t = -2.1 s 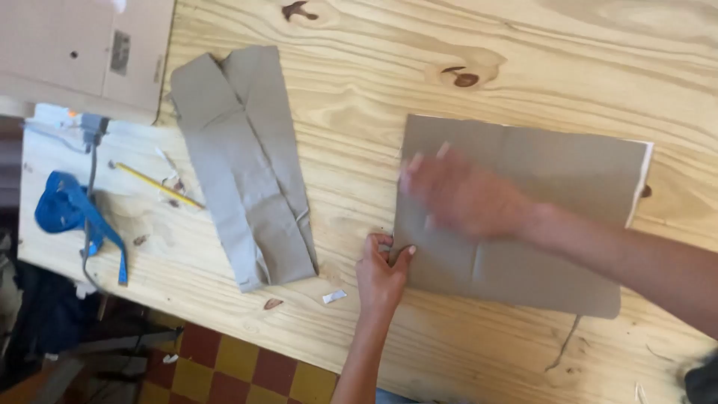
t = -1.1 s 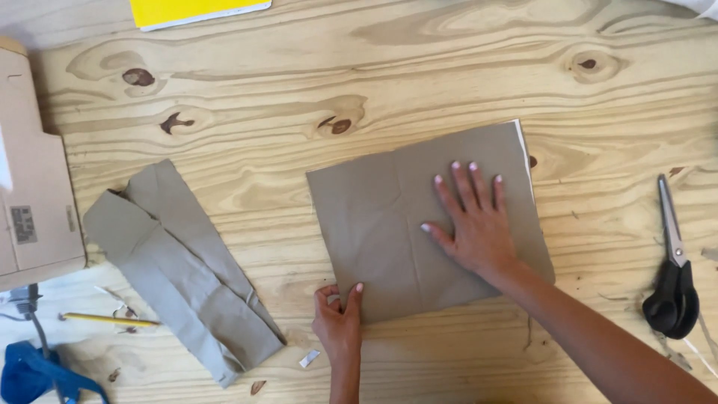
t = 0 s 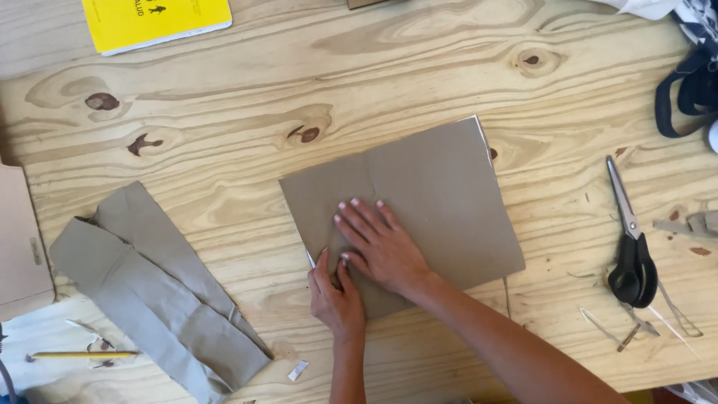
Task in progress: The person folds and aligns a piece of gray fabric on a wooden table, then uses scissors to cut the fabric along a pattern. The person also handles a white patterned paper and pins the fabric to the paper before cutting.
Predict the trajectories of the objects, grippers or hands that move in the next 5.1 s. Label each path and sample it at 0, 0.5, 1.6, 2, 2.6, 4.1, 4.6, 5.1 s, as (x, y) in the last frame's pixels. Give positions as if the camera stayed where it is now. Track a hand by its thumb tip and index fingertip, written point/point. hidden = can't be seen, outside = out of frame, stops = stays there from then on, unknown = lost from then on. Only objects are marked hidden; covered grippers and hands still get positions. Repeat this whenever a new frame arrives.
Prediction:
gray fabric with white backing: (402, 215) (399, 219) (408, 241) (423, 292) (432, 333) (379, 399) outside outside
left hand: (342, 261)/(327, 251) (338, 257)/(331, 251) (334, 229)/(332, 212) outside outside outside/(379, 381) outside outside/(374, 367)
right hand: (344, 257)/(332, 220) (438, 155)/(478, 120) (543, 257)/(551, 232) (499, 341)/(494, 338) (539, 373)/(533, 343) (399, 345)/(385, 326) (391, 335)/(383, 330) (386, 341)/(374, 325)

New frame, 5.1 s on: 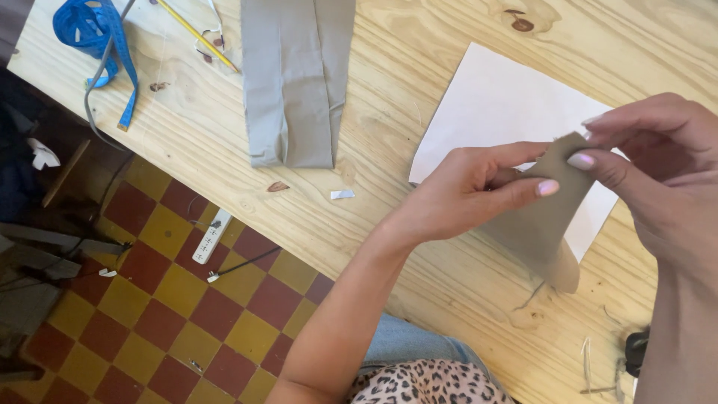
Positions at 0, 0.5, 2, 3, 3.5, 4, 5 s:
gray fabric with white backing: (530, 208) (527, 210) (534, 183) (492, 186) (486, 207) (491, 207) (499, 191)
left hand: (552, 185)/(576, 153) (546, 181)/(506, 196) (555, 212)/(584, 156) (441, 225)/(477, 207) (476, 226)/(484, 211) (485, 223)/(491, 207) (488, 204)/(492, 203)
right hand: (575, 157)/(600, 126) (581, 145)/(549, 139) (616, 228)/(605, 263) (515, 254)/(504, 257) (503, 274)/(486, 275) (507, 262)/(500, 274) (557, 170)/(550, 152)

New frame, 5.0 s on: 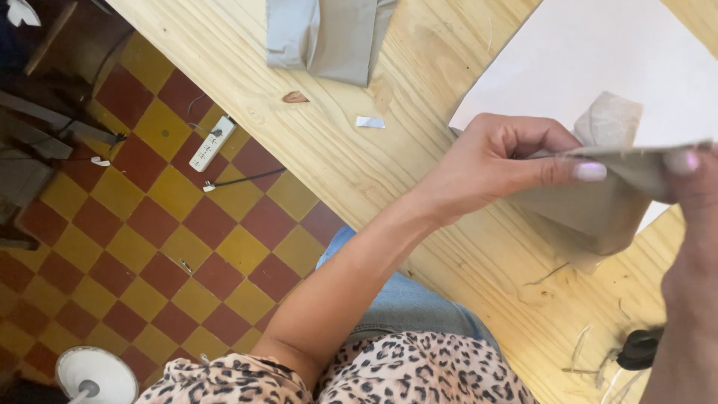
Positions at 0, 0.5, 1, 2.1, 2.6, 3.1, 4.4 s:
gray fabric with white backing: (595, 157) (590, 163) (589, 152) (537, 112) (533, 81) (543, 75) (634, 248)
left hand: (592, 173)/(590, 172) (588, 152)/(509, 173) (560, 118)/(510, 156) (455, 78)/(450, 68) (456, 75)/(454, 68) (491, 85)/(478, 67) (471, 306)/(522, 329)

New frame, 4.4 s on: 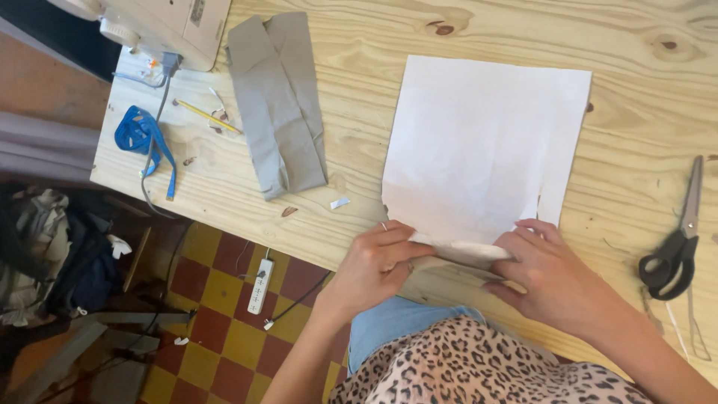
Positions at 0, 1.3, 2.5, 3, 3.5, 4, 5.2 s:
gray fabric with white backing: (482, 180) (493, 141) (481, 147) (462, 179) (441, 175) (456, 177) (463, 172)
left hand: (402, 257)/(433, 254) (404, 95)/(399, 119) (393, 187)/(388, 194) (398, 105)/(401, 103) (404, 217)/(388, 186) (402, 214)/(386, 185) (401, 167)/(379, 150)
right hand: (484, 287)/(499, 277) (602, 132)/(604, 132) (565, 212)/(561, 207) (464, 288)/(461, 280) (484, 204)/(494, 197) (502, 190)/(508, 187) (520, 170)/(535, 167)

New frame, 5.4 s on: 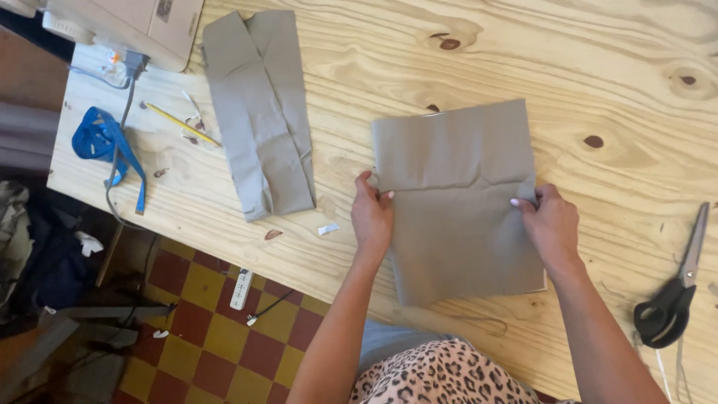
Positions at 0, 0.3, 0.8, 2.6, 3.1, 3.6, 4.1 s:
gray fabric with white backing: (458, 202) (460, 201) (456, 200) (455, 191) (466, 197) (459, 210) (464, 218)
left hand: (388, 196)/(370, 175) (425, 209)/(430, 186) (448, 201)/(424, 167) unknown
right hand: (518, 201)/(534, 198) (525, 195)/(534, 199) (532, 200)/(537, 186) (349, 301)/(330, 270) (427, 282)/(412, 261) (516, 267)/(531, 242) (543, 294)/(547, 278)

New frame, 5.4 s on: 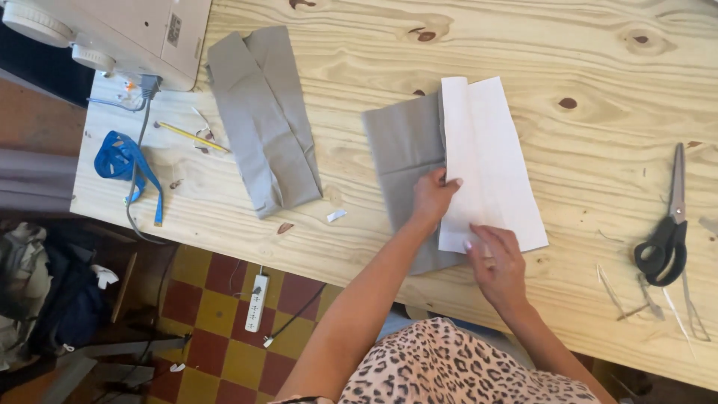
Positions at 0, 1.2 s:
gray fabric with white backing: (454, 174) (372, 197)
left hand: (462, 182)/(456, 176) (248, 205)/(247, 186)
right hand: (468, 243)/(473, 227) (453, 204)/(454, 203)

